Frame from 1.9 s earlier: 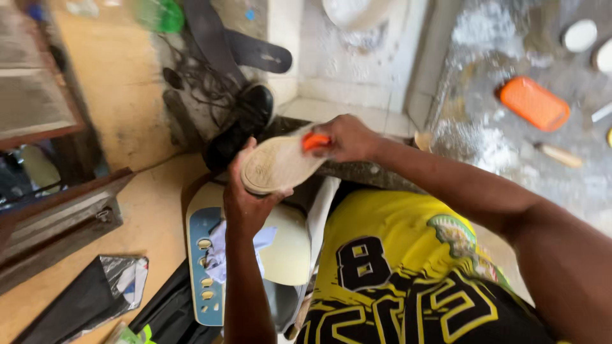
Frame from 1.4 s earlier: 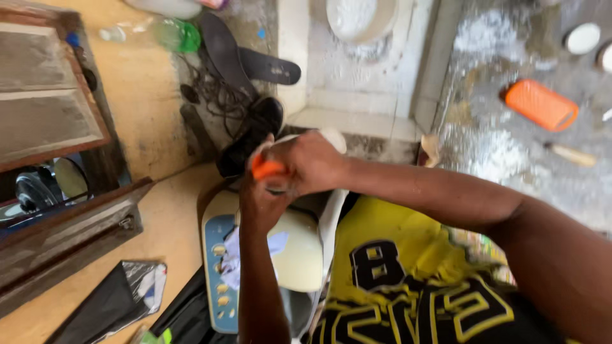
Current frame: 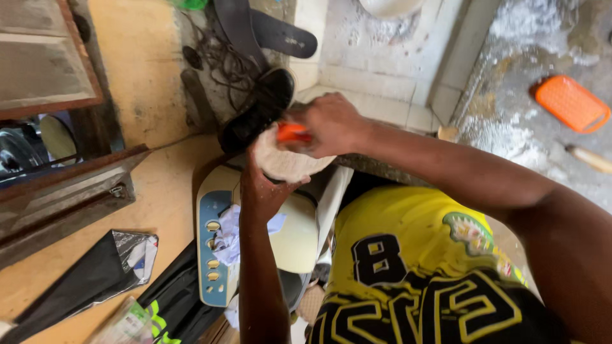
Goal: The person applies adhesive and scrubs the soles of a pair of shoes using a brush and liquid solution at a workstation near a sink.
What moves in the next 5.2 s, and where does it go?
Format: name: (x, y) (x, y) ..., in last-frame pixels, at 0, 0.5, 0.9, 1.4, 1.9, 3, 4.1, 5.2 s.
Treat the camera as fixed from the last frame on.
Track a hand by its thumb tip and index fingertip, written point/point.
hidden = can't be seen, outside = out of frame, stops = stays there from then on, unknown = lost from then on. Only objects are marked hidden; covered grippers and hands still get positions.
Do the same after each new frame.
black sneaker with white sole: (290, 158) (298, 150) (298, 151) (302, 149) (300, 145) (319, 138) (392, 118) (423, 114)
orange scrub brush with handle: (293, 135) (311, 144) (333, 90) (339, 95) (332, 81) (357, 59) (526, 128) (590, 140)
left hand: (309, 178)/(266, 130) (306, 179)/(265, 135) (301, 185)/(260, 149) (305, 187)/(264, 152) (298, 188)/(256, 156) (322, 188)/(278, 149) (454, 164)/(486, 106) (286, 102)/(341, 57)
right hand: (283, 164)/(285, 148) (299, 149)/(298, 133) (317, 96)/(325, 95) (329, 89)/(342, 93) (319, 106)/(335, 97) (347, 83)/(368, 79) (529, 139)/(544, 135) (590, 131)/outside

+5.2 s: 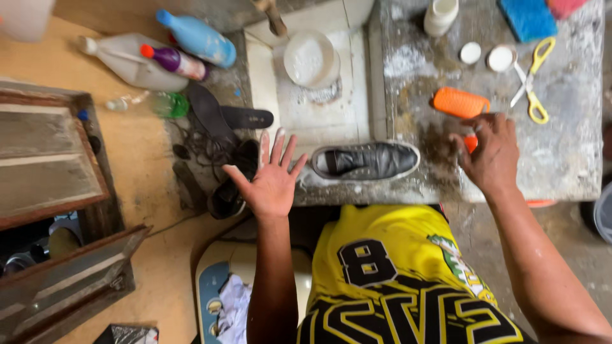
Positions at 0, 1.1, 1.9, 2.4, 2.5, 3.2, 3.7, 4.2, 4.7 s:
translucent plastic tub: (311, 59) (311, 59) (311, 59) (311, 59) (311, 59) (298, 60) (271, 93) (267, 67) (277, 100)
left hand: (228, 165)/(268, 132) (266, 41)/(269, 34) (285, 31)/(294, 18) (276, 40)/(290, 45) (279, 42)/(291, 47) (246, 122)/(248, 116) (255, 191)/(256, 183) (258, 194)/(260, 185) (260, 193)/(261, 183)
right hand: (454, 136)/(465, 125) (440, 148)/(443, 141) (292, 8)/(277, 11) (266, 39)/(260, 39) (261, 38)/(257, 37) (297, 73)/(300, 72) (269, 65)/(275, 64) (267, 69)/(269, 68) (282, 69)/(278, 78)

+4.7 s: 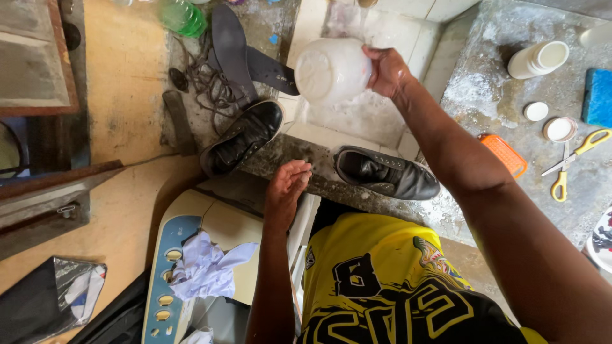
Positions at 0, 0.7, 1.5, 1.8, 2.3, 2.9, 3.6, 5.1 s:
black sneaker with white sole: (387, 175) (387, 175) (394, 180) (383, 171) (316, 170) (291, 171) (291, 161) (261, 164)
translucent plastic tub: (333, 71) (355, 35) (371, 33) stops
left hand: (305, 178)/(302, 164) (352, 183)/(347, 167) (374, 152)/(358, 166) (357, 169)/(356, 178) (317, 194)/(312, 185) (301, 197)/(298, 193) (283, 178)/(281, 171) (261, 187)/(244, 167)
right hand: (365, 45)/(352, 51) (357, 75)/(362, 51) (444, 165)/(441, 161) (455, 169)/(446, 166) (426, 183)/(423, 173) (398, 87)/(410, 57) (390, 185)/(387, 174) (409, 67)/(396, 65)

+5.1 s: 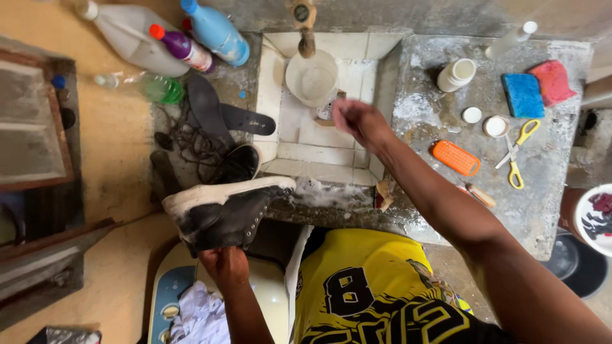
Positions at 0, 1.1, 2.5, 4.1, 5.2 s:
black sneaker with white sole: (228, 212) (207, 244) (244, 217) (180, 290) (233, 250)
translucent plastic tub: (312, 77) (312, 77) (312, 77) (280, 98) (300, 96)
reddish-brown sandpaper scrap: (384, 193) (384, 193) (395, 209) (463, 153) (463, 153)
left hand: (229, 233)/(212, 217) (212, 268)/(195, 261) (242, 237)/(234, 227) (190, 315)/(165, 309) (216, 272)/(210, 260)
right hand: (350, 109)/(339, 109) (323, 142)/(329, 119) (404, 202)/(400, 195) (281, 82)/(281, 81) (306, 67)/(305, 78)

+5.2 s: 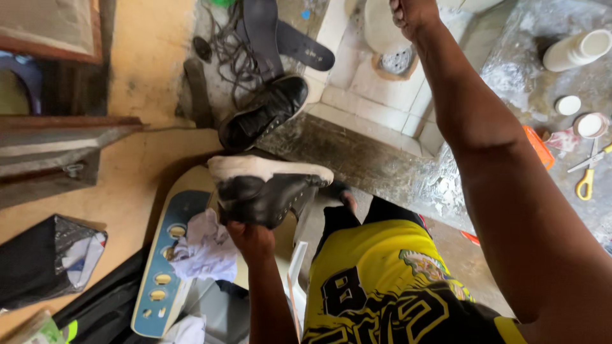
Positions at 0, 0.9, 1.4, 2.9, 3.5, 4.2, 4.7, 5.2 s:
black sneaker with white sole: (268, 189) (288, 184) (313, 180) (296, 181) (337, 168) (361, 153) (365, 144) (361, 145)
left hand: (248, 209)/(242, 195) (293, 199)/(293, 185) (314, 205)/(327, 196) (305, 214)/(298, 191) (283, 173)/(319, 162) (320, 140)/(351, 141) (330, 125)/(361, 132) (332, 125)/(360, 133)
right hand: outside/(387, 2) (390, 160)/(389, 130) (426, 148)/(432, 115) (392, 96)/(392, 86) (420, 149)/(410, 149) (440, 166)/(433, 163) (468, 124)/(464, 117) outside

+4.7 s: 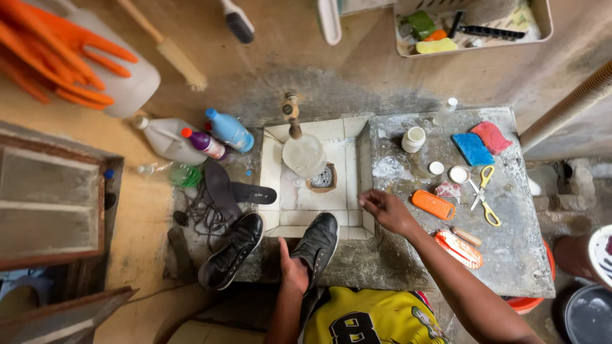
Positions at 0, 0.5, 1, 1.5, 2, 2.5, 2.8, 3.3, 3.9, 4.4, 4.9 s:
black sneaker with white sole: (316, 247) (312, 248) (318, 244) (322, 247) (303, 248) (291, 235) (293, 232) (294, 252) (307, 225) (321, 230) (328, 232)
left hand: (280, 241)/(312, 239) (281, 240)/(310, 240) (290, 235)/(316, 238) (296, 241)/(320, 238) (254, 254)/(292, 239) (244, 247)/(276, 227) (248, 249)/(281, 234) (342, 266)/(320, 250) (264, 227)/(298, 220) (289, 222)/(323, 225) (316, 234)/(321, 231)
right hand: (362, 203)/(362, 200) (280, 136)/(271, 111) (292, 106)/(298, 109) (279, 121)/(296, 103) (380, 236)/(376, 234) (389, 248)/(388, 244) (389, 242)/(389, 235) (383, 243)/(384, 235) (372, 241)/(371, 235) (338, 235)/(337, 225) (339, 224)/(345, 229)

